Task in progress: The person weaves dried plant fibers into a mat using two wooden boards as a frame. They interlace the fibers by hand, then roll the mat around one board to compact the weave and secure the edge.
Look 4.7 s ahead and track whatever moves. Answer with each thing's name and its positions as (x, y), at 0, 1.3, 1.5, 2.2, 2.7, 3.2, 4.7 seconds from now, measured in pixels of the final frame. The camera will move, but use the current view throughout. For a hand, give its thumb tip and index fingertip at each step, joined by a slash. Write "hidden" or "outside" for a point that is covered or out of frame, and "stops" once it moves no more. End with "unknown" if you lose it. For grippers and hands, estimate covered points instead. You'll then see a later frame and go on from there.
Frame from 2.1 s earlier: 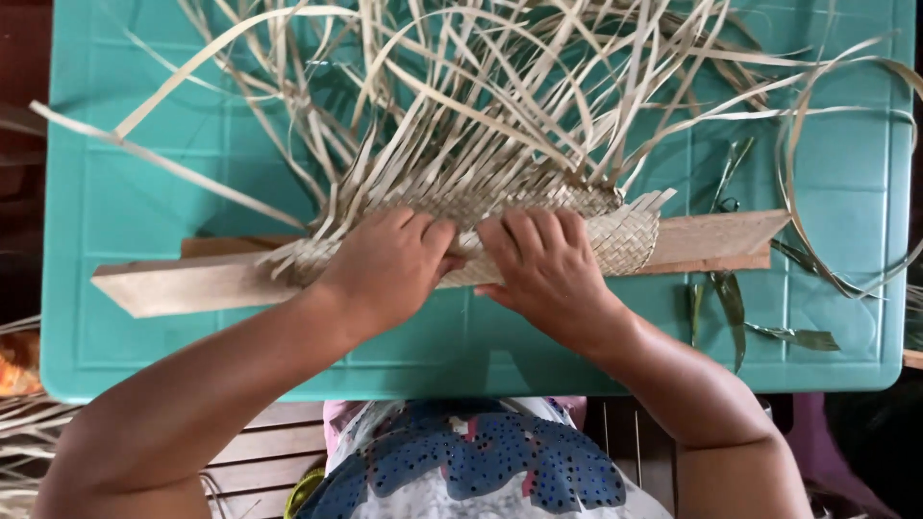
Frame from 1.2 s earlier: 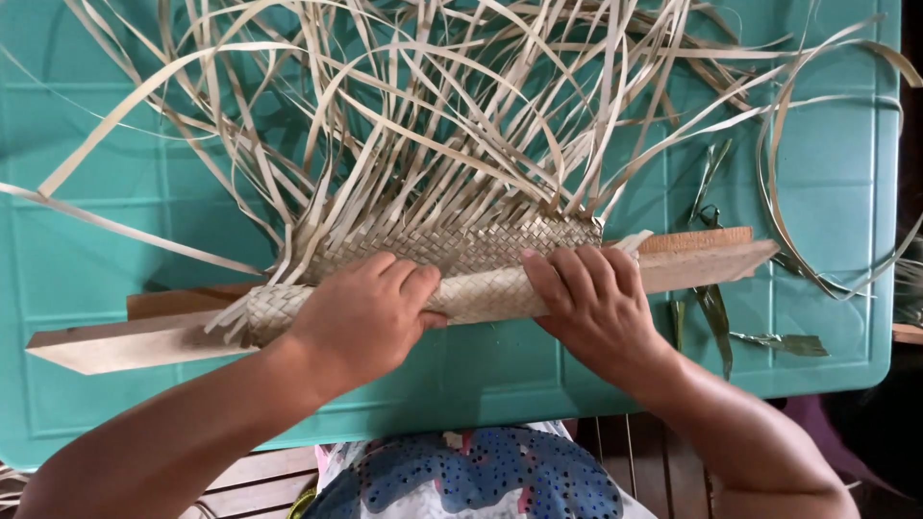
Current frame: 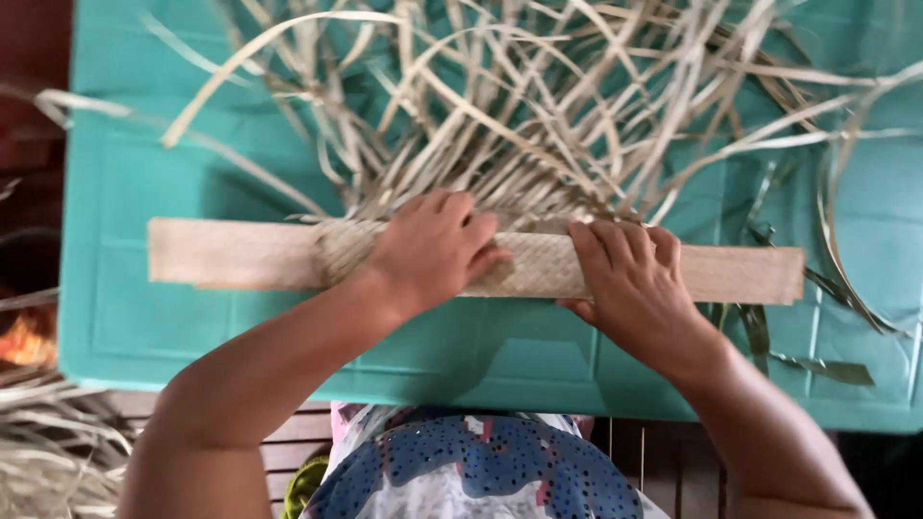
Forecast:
woven fiber mat with loose strands: (483, 248) (459, 257) (459, 248) (487, 241) (494, 243) (490, 247) (493, 251)
long pale wooden board: (476, 262) (451, 266) (450, 262) (459, 262) (476, 265) stops
left hand: (508, 255)/(479, 229) (309, 300)/(278, 208) (308, 296)/(277, 220) (306, 283)/(281, 226) (320, 221)/(295, 244) (349, 233)/(310, 232) (359, 226)/(327, 235)
right hand: (562, 308)/(574, 227) (357, 299)/(349, 220) (360, 299)/(350, 219) (375, 305)/(373, 225) (380, 298)/(373, 226) (372, 298)/(363, 231) (360, 320)/(344, 221)

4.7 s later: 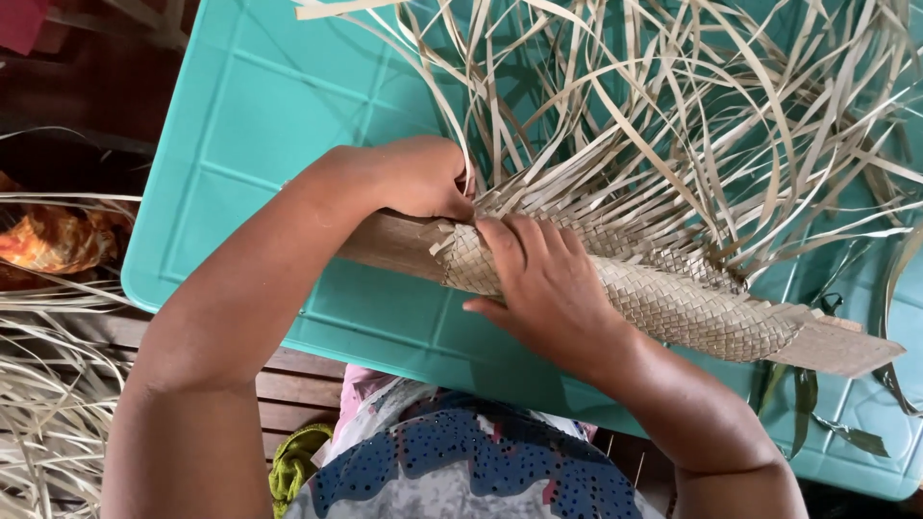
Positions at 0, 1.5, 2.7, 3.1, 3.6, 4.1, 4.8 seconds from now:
woven fiber mat with loose strands: (620, 277) (616, 281) (622, 277) (612, 273) (600, 267) (602, 272) (594, 270)
left hand: (475, 218)/(435, 219) (477, 182)/(458, 188) (470, 306)/(485, 229) (466, 303)/(489, 225) (541, 336)/(583, 245) (534, 313)/(575, 244) (570, 319)/(588, 262)
right hand: (463, 313)/(483, 215) (446, 331)/(474, 218) (515, 344)/(530, 247) (637, 339)/(661, 260) (640, 334)/(650, 267) (649, 337)/(673, 272) (646, 338)/(663, 275)

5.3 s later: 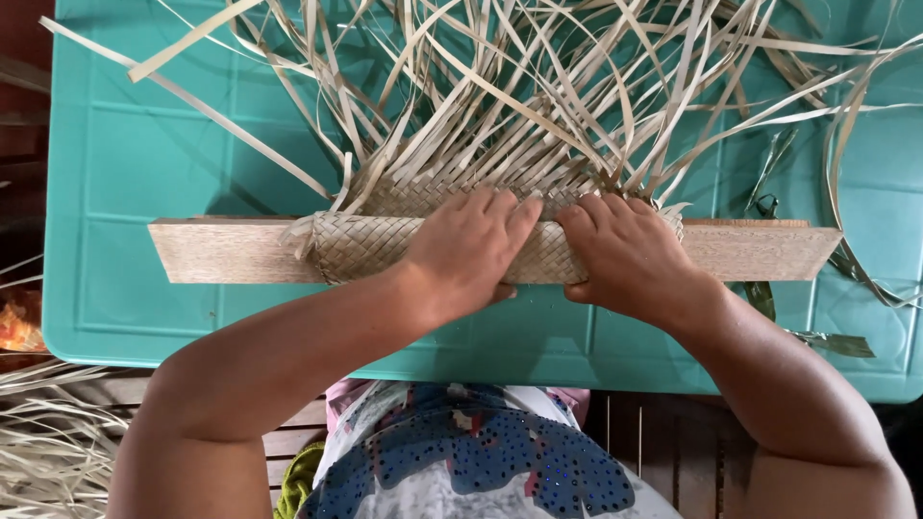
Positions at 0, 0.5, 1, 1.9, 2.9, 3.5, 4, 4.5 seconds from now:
left hand: (504, 288)/(526, 206) (518, 289)/(515, 235) (516, 288)/(517, 232) (519, 269)/(537, 208) (424, 286)/(411, 204) (414, 281)/(407, 201) (412, 284)/(410, 206) (420, 286)/(419, 198)
right hand: (569, 290)/(571, 223) (571, 289)/(570, 223) (590, 284)/(607, 207) (553, 302)/(581, 208) (540, 278)/(563, 205) stops

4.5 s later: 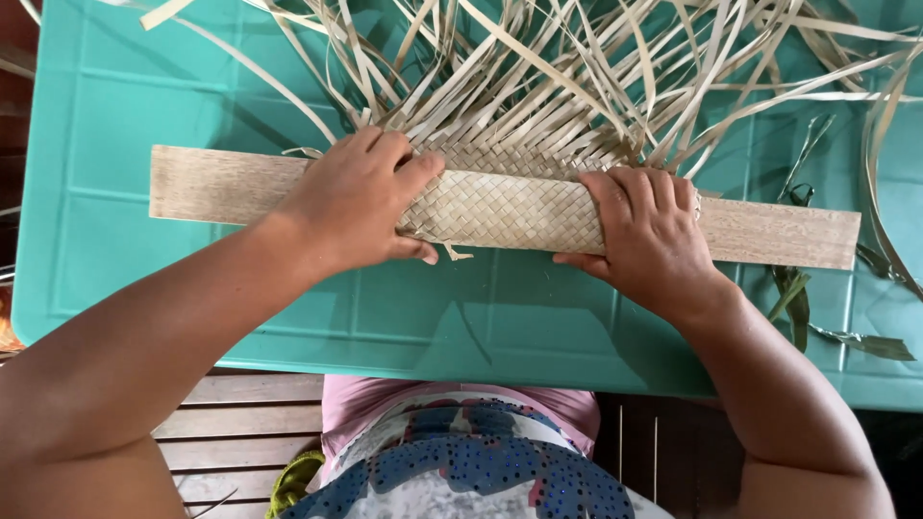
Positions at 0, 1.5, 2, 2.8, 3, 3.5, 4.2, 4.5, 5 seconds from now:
woven fiber mat with loose strands: (505, 192) (501, 193) (492, 195) (487, 192) (490, 194) (497, 193) (488, 201) (487, 201) (474, 197)
long pale wooden board: (505, 211) (496, 211) (496, 217) (490, 218) (488, 219) (503, 218) (500, 214) (537, 213) (486, 211)
left hand: (425, 260)/(430, 161) (376, 297)/(414, 138) (676, 249)/(672, 177) (623, 268)/(668, 185) (628, 268)/(665, 188) (642, 272)/(657, 193) (636, 260)/(718, 194) (629, 254)/(711, 199) (621, 254)/(706, 204)
right hand: (552, 257)/(586, 173) (552, 273)/(586, 178) (584, 282)/(611, 213) (674, 279)/(700, 194) (676, 283)/(708, 199) (682, 274)/(709, 186) (711, 261)/(718, 198) (868, 239)/(871, 221) (753, 283)/(776, 268)

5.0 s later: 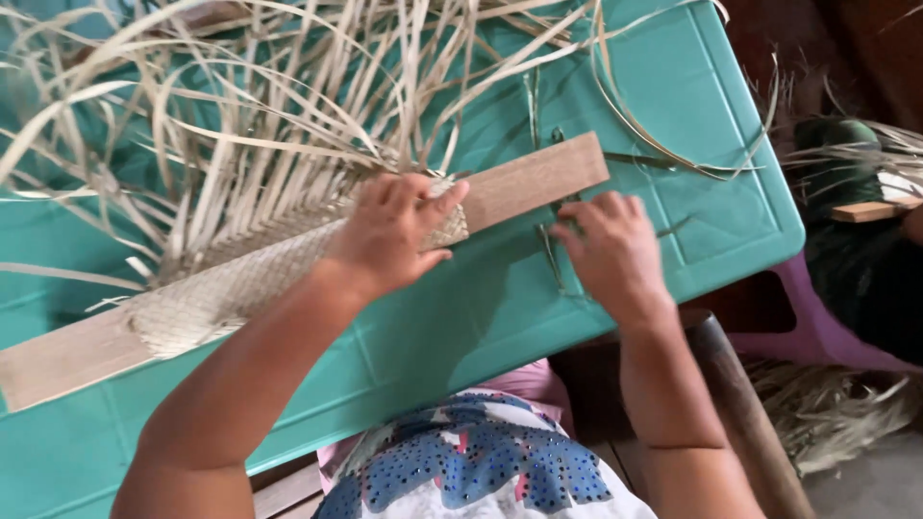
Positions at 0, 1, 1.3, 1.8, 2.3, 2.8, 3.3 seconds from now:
thin green tying strip: (545, 209) (466, 181) (447, 170) (464, 178) (507, 127) (499, 159) (491, 168)
left hand: (442, 254)/(467, 190) (458, 231)/(451, 223) (466, 231)/(447, 201) (461, 164)/(424, 199) (512, 137)/(505, 146) (505, 167)/(486, 186) (506, 150)/(486, 172)
right hand: (554, 231)/(564, 212) (535, 186)/(502, 166) (453, 240)/(461, 229) (455, 240)/(460, 233) (450, 238)/(453, 228) (582, 261)/(566, 232) (483, 263)/(485, 261)

